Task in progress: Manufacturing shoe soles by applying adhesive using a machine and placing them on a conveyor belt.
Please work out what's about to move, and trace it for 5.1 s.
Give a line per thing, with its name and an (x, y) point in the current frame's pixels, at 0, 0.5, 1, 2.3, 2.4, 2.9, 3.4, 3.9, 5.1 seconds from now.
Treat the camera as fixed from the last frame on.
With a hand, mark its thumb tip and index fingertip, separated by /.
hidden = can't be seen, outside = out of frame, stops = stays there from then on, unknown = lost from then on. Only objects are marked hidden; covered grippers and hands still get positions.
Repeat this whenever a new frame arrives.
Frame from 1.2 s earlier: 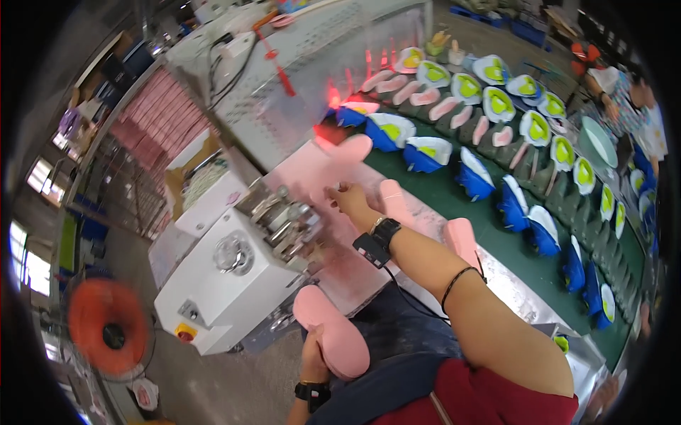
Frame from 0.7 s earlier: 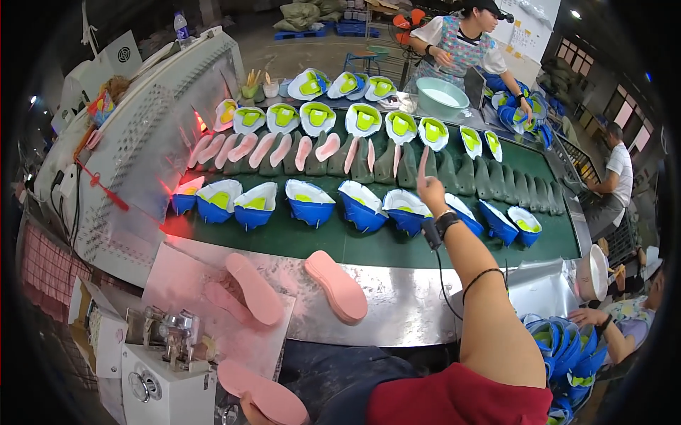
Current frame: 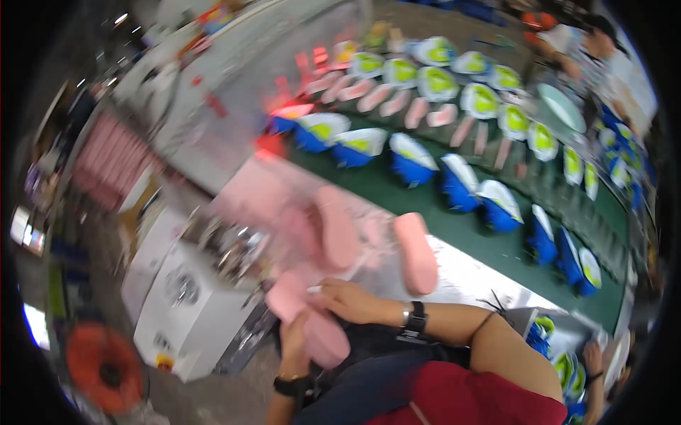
stack of pink insoles: (310, 322) (302, 338) (306, 343) (308, 333) (310, 332) (312, 337) (312, 350) (306, 354) (320, 333)
pink insole: (304, 308) (292, 256) (289, 239) (533, 175) (528, 177) stops
pink insole: hidden hidden hidden hidden hidden (314, 294) (273, 223) (276, 206) (540, 183)
left hand: (304, 316)/(306, 307) (291, 333)/(297, 321) (298, 340)/(308, 327) (304, 344)/(291, 324) (297, 332)/(304, 322) (301, 328)/(308, 319) (303, 350)/(309, 336) (294, 351)/(299, 340) (305, 340)/(321, 324)
right hand: (321, 297)/(323, 292) (289, 246)/(288, 231) (301, 228)/(302, 214) (523, 189)/(526, 183) (493, 180)/(496, 174) (320, 285)/(321, 281) (302, 234)/(304, 226) (274, 224)/(289, 224) (359, 280)/(364, 278)

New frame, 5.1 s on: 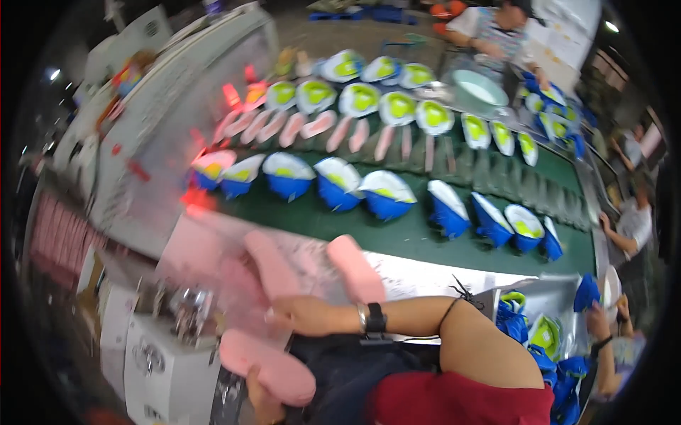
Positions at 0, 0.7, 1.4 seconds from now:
stack of pink insoles: (267, 367) (279, 382) (269, 392)
pink insole: (247, 308) (220, 285) (209, 241)
left hand: (254, 377)/(266, 358) (269, 384)/(269, 371) (257, 392)/(254, 378)
right hand: (279, 310)/(286, 307) (222, 286)/(224, 269) (210, 271)/(221, 271)

